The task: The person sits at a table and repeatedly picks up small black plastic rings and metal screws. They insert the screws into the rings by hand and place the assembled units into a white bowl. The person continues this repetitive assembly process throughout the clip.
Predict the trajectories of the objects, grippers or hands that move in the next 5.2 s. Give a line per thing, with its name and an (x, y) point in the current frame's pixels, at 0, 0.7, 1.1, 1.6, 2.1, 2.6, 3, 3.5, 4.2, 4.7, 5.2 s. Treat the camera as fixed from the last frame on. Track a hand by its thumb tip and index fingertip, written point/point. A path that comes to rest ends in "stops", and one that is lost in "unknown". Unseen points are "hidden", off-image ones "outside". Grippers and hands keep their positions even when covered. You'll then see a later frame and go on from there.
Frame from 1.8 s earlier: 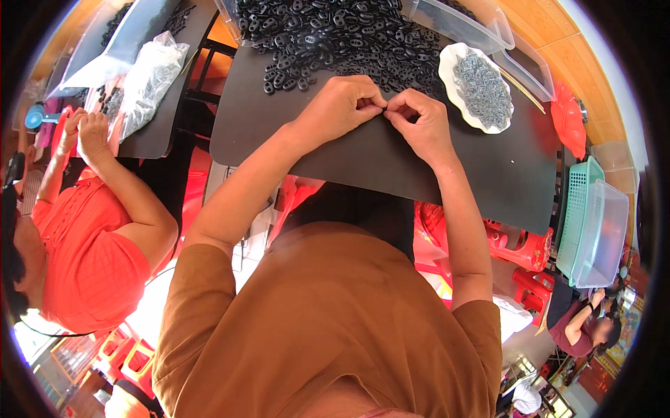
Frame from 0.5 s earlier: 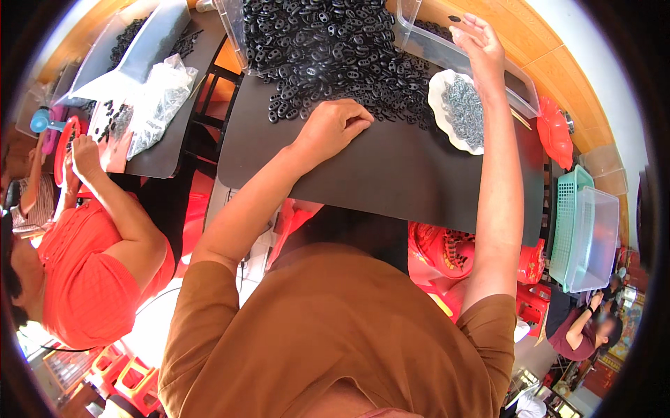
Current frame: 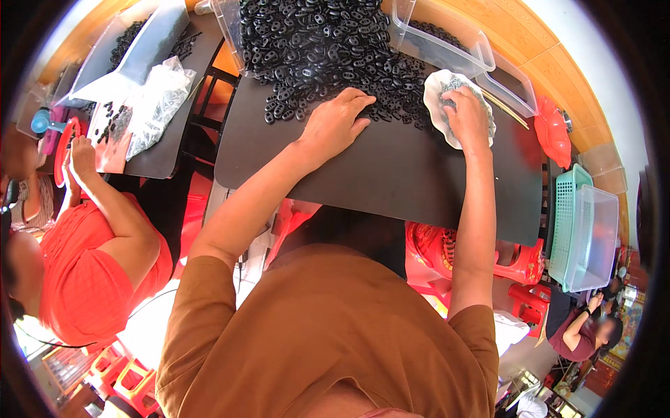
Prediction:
left hand: (365, 121)/(371, 103) (367, 112)/(372, 105) (364, 108)/(370, 101) (365, 109)/(371, 95) (366, 111)/(370, 100) (368, 109)/(370, 104) (367, 104)/(369, 98) (368, 107)/(369, 99) (368, 110)/(370, 102) stops
right hand: (448, 104)/(446, 97) (444, 98)/(448, 100) (382, 132)/(385, 129) (386, 125)/(382, 123) (384, 105)/(382, 104) (378, 113)/(376, 110) stops

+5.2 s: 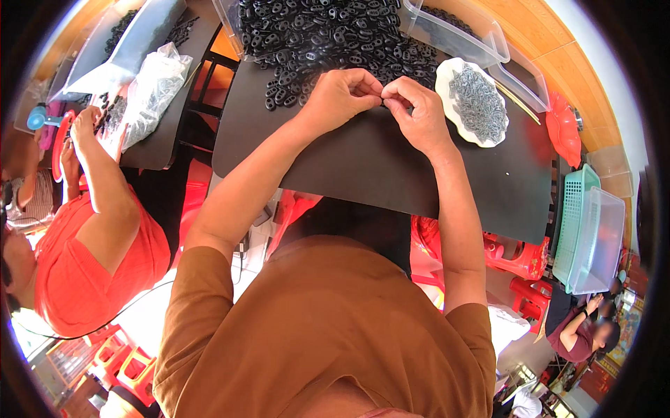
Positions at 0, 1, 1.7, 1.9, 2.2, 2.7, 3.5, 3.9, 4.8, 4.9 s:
small black plastic insert: (382, 100) (384, 98) (389, 90) (381, 106) (370, 114) (369, 111) (374, 101) (369, 107) hidden hidden
left hand: (376, 100)/(378, 92) (376, 97)/(377, 88) (382, 93)/(381, 85) (373, 108)/(377, 100) (289, 107)/(293, 96) (317, 108)/(321, 98) (359, 99)/(364, 88) (361, 105)/(367, 93) (360, 107)/(364, 99) (359, 106)/(362, 97)
right hand: (388, 98)/(389, 96) (390, 98)/(392, 94) (392, 94)/(394, 91) (384, 104)/(386, 101) (374, 117)/(378, 112) (373, 117)/(372, 108) (377, 106)/(378, 97) (371, 111)/(378, 101) stops

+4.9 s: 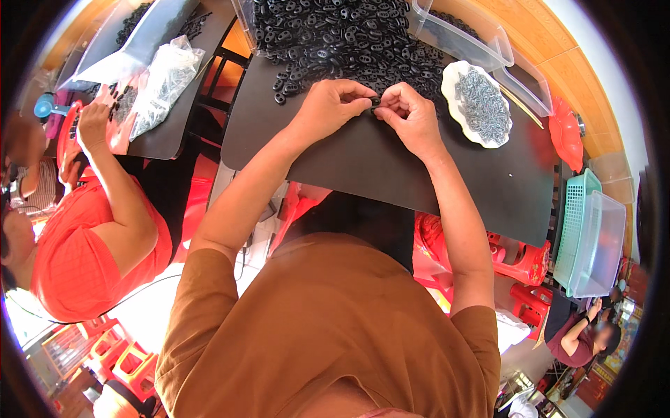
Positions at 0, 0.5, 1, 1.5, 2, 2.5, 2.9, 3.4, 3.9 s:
black oval plastic ring: (375, 101) (376, 108) (377, 108) (379, 110) (379, 112) (378, 114) (378, 113) (379, 115) hidden
left hand: (367, 104)/(370, 96) (368, 108)/(372, 101) (370, 112)/(377, 102) (372, 112)/(376, 103) (372, 112)/(374, 107) (372, 114)/(373, 110) (371, 114)/(371, 109) (371, 116)/(373, 112) (369, 108)/(373, 102)
right hand: (377, 110)/(385, 103) (377, 113)/(382, 104) (382, 115)/(386, 108) (384, 116)/(388, 110) (384, 116)/(387, 113) (383, 117)/(387, 115) (385, 118)/(388, 115) (385, 116)/(388, 115) (414, 90)/(410, 85)

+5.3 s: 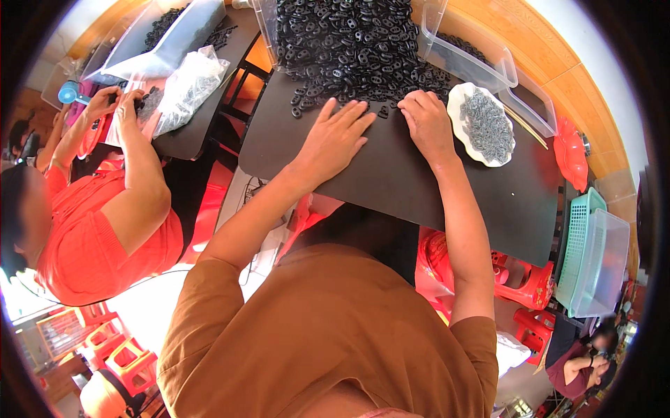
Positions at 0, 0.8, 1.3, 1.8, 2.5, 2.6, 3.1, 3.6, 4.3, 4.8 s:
small metal spring: hidden hidden hidden hidden hidden hidden hidden (483, 122) (410, 107) (400, 100)
left hand: (362, 141)/(374, 115) (341, 126)/(346, 114) (332, 124)/(338, 113) (327, 125)/(333, 115) (334, 124)/(341, 116) (335, 125)/(341, 118) (374, 136)/(381, 126) (401, 130)/(408, 124) (404, 112)/(406, 109) (394, 88)/(396, 90)
right hand: (404, 110)/(403, 107) (370, 123)/(369, 114) (418, 135)/(422, 130) (551, 183)/(553, 179) (485, 146)/(486, 142) (465, 139)/(466, 135) (483, 133)/(483, 127) (487, 119)/(488, 118) (411, 111)/(416, 99) (405, 130)/(409, 121)

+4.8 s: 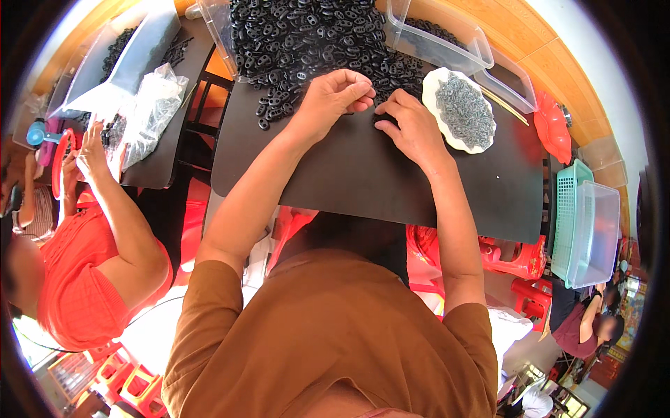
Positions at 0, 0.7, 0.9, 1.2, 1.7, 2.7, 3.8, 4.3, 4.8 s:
small black plastic insert: (378, 117) (393, 99) (393, 98) (387, 100) (386, 101) (377, 116) (359, 140) (361, 135) (363, 135)
left hand: (364, 84)/(367, 86) (366, 86)/(370, 86) (370, 88)/(374, 88) (377, 95)/(379, 94) (379, 97)/(380, 97) (371, 120)/(372, 115) (300, 126)/(301, 116) (331, 128)/(341, 122) (345, 124)/(352, 115)
right hand: (380, 126)/(383, 115) (390, 102)/(395, 98) (390, 102)/(394, 98) (386, 105)/(390, 100) (385, 104)/(390, 101) (377, 117)/(379, 114) (367, 141)/(370, 138) (369, 138)/(371, 134) (369, 138)/(372, 131)

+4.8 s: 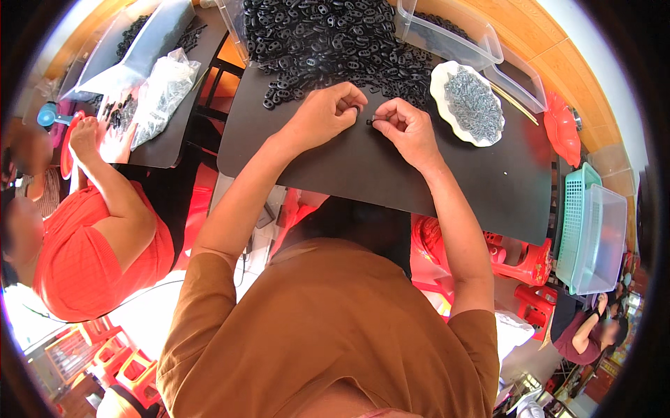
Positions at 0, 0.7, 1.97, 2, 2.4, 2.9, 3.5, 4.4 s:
black oval plastic ring: (358, 109) (364, 119) (371, 118) (371, 118) (371, 119) (368, 122) stops
left hand: (352, 111)/(360, 102) (358, 114)/(364, 103) (363, 119)/(366, 113) (363, 120)/(365, 114) (364, 121)/(365, 116) (359, 124)/(362, 119) stops

